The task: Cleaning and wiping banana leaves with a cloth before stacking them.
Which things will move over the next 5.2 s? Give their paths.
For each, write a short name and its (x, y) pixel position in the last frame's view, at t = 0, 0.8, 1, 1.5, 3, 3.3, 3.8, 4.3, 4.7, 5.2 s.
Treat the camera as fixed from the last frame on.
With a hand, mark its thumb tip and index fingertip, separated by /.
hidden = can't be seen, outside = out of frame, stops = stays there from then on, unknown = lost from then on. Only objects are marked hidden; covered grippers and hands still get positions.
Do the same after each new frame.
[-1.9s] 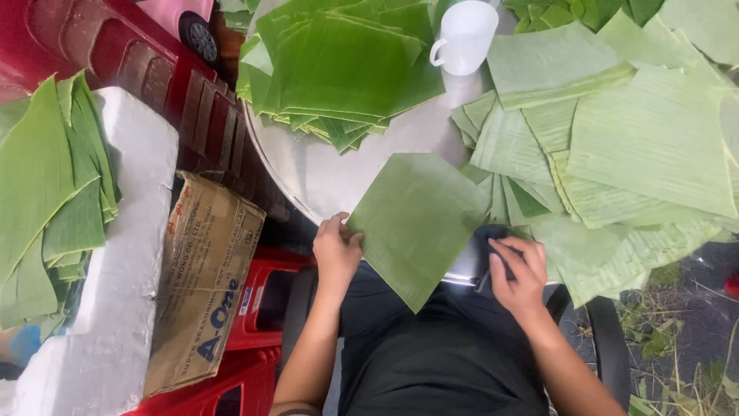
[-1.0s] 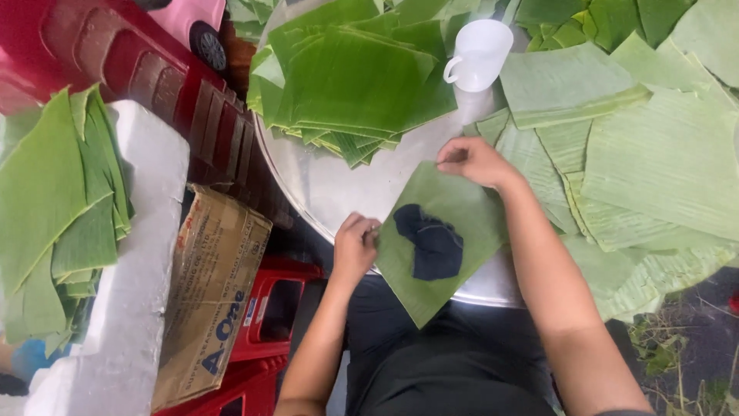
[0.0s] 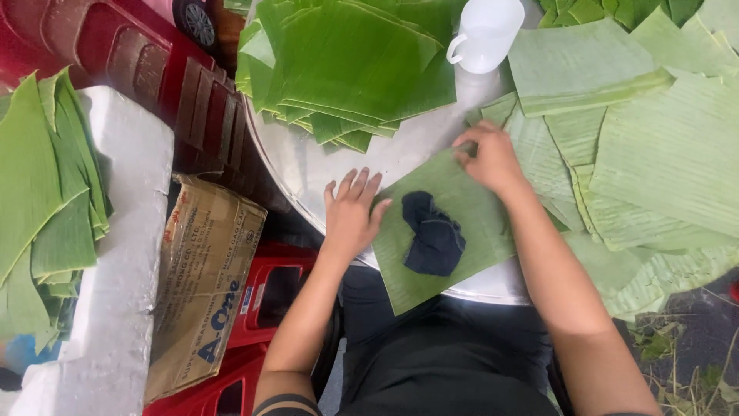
dark blue cloth: (433, 236) (433, 236) (433, 236) (385, 196) (374, 267) (359, 238) (421, 131) (396, 154) (361, 207) (353, 221)
single square banana leaf: (442, 229) (431, 215) (422, 203) (421, 192) (410, 186) (408, 186) (403, 194) (406, 192) (410, 185) (411, 183)
left hand: (389, 201)/(380, 177) (359, 205)/(356, 207) (353, 192)/(352, 196) (340, 201)/(344, 187) (343, 192)/(340, 174) (344, 196)/(339, 172) (354, 226)/(334, 173) (354, 226)/(333, 173) (351, 223)/(330, 171) (347, 221)/(333, 172)
right hand: (455, 156)/(456, 146) (432, 151)/(439, 140) (430, 136)/(433, 125) (389, 197)/(382, 193) (384, 292)/(379, 284) (366, 241)/(370, 247) (428, 137)/(424, 132) (402, 158)/(407, 149) (363, 219)/(359, 203) (352, 245)/(349, 224)

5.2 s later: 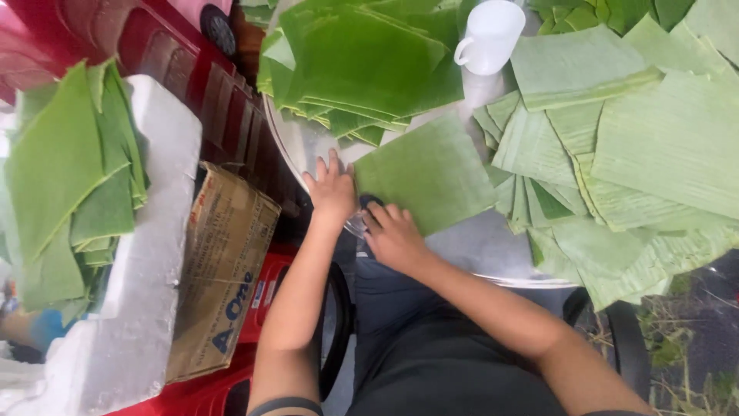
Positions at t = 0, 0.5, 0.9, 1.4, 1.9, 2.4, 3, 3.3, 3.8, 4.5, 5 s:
dark blue cloth: (369, 208) (466, 176) (465, 179) (472, 169) (512, 173) (361, 173) (463, 169) (376, 168) (378, 166) (392, 170) (457, 173)
single square banana leaf: (423, 177) (420, 194) (434, 201) hidden (438, 192) (429, 172) (422, 177) (436, 170) (437, 166) (410, 174) (410, 169)
left hand: (362, 213)/(349, 167) (392, 246)/(387, 232) (370, 251)/(376, 246) (356, 199)/(366, 207) (352, 161)/(355, 159) (345, 187)/(354, 173) (381, 201)/(352, 170) (372, 192)/(357, 171) (368, 179)/(361, 164) (344, 196)/(336, 183) (339, 186)/(338, 184)
right hand: (366, 236)/(363, 215) (463, 181)/(469, 167) (462, 181)/(466, 171) (481, 178)/(474, 172) (509, 172)/(511, 150) (364, 178)/(353, 168) (462, 175)/(460, 165) (377, 179)/(371, 168) (377, 182)/(373, 171) (392, 166)/(389, 164) (455, 180)/(455, 165)

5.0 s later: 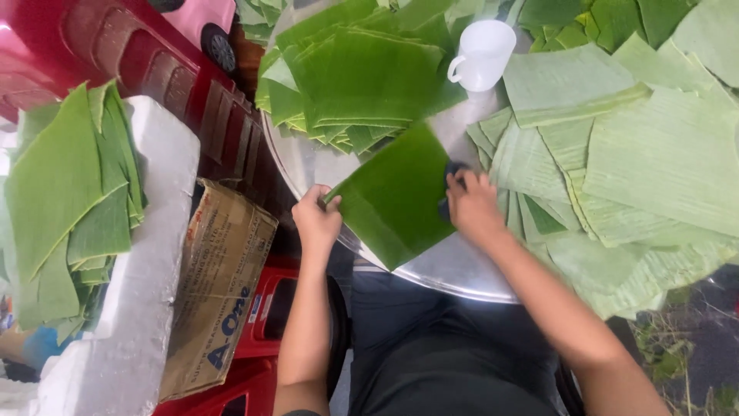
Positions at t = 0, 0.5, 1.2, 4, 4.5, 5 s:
dark blue cloth: (451, 187) (457, 227) (484, 239) stops
single square banana leaf: (395, 196) (350, 85) (358, 64) stops
left hand: (334, 201)/(333, 200) (261, 79)/(252, 76) (315, 207)/(304, 197) (313, 237)/(313, 236) (333, 233)/(334, 231) (544, 198)/(576, 155)
right hand: (450, 194)/(449, 180) (454, 234)/(449, 221) (580, 362)/(593, 311) unknown

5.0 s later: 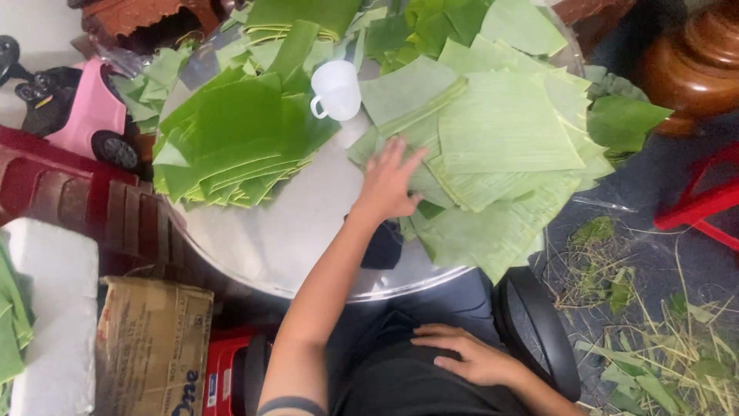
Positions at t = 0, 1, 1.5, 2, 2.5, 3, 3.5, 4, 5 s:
small bunch of pale banana leaves: (506, 125) (506, 125) (497, 131) (516, 130) (443, 196) (300, 254) (293, 249) (284, 254) (284, 254)
large pile of pale banana leaves: (479, 156) (479, 156) (479, 156) (479, 156) (479, 156) (479, 156) (479, 156) (468, 154) (477, 129)
left hand: (415, 193)/(423, 151) (527, 203)/(512, 156) (503, 201)/(498, 169) (483, 207)/(493, 179) (343, 263)/(317, 226) (242, 306)/(206, 273) (235, 276)/(200, 259) (388, 167)/(360, 154) (417, 188)/(392, 164)
right hand: (433, 358)/(413, 343) (574, 191)/(579, 184) (529, 127)/(562, 113) (544, 140)/(548, 136) (441, 257)/(435, 256) (374, 299)/(374, 286) (582, 207)/(570, 216) (530, 190)/(560, 200) (570, 144)/(605, 139)

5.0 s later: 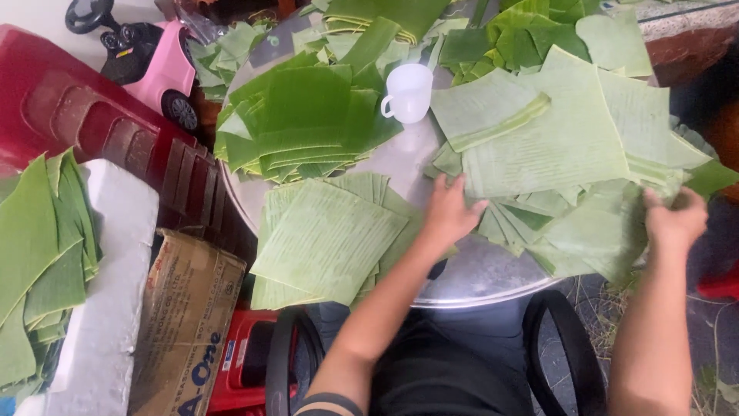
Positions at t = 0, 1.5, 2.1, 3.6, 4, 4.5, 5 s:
dark blue cloth: (438, 269) (547, 270) (520, 294) (550, 295) (555, 284) (486, 261) (438, 250)
left hand: (486, 204)/(462, 174) (530, 303)/(520, 287) (481, 259)/(488, 269) (507, 258)/(515, 250) (444, 286)/(440, 288) (353, 224)/(353, 224) (374, 230)/(375, 230)
right hand: (647, 189)/(687, 191) (549, 253)/(560, 234) (553, 239)/(566, 228) (519, 275)/(531, 242) (597, 205)/(570, 224) (566, 181)/(556, 174) (499, 216)/(494, 210)

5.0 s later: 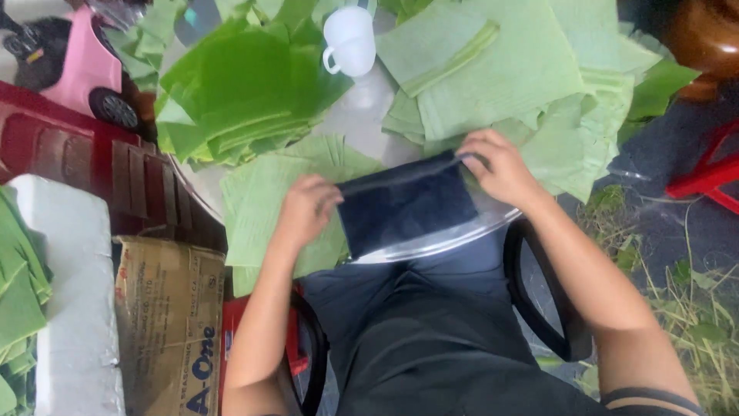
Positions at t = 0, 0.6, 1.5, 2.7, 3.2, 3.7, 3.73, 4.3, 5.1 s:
dark blue cloth: (408, 206) (407, 212) (374, 221) (454, 214) (479, 200) (405, 233) (406, 236) (442, 248) (400, 233)
left hand: (340, 198)/(341, 199) (347, 225)/(334, 213) (360, 210)/(346, 195) (432, 192)/(430, 164) (456, 235)/(450, 189) (361, 208)/(395, 173) (363, 211)/(398, 175) (375, 248)/(404, 192) (341, 238)/(393, 201)
right hand: (464, 159)/(459, 153) (459, 210)/(469, 176) (385, 213)/(382, 195) (447, 182)/(442, 194) (516, 157)/(487, 161) (410, 245)/(403, 212) (413, 251)/(405, 216) (455, 239)/(446, 227) (513, 191)/(425, 167)

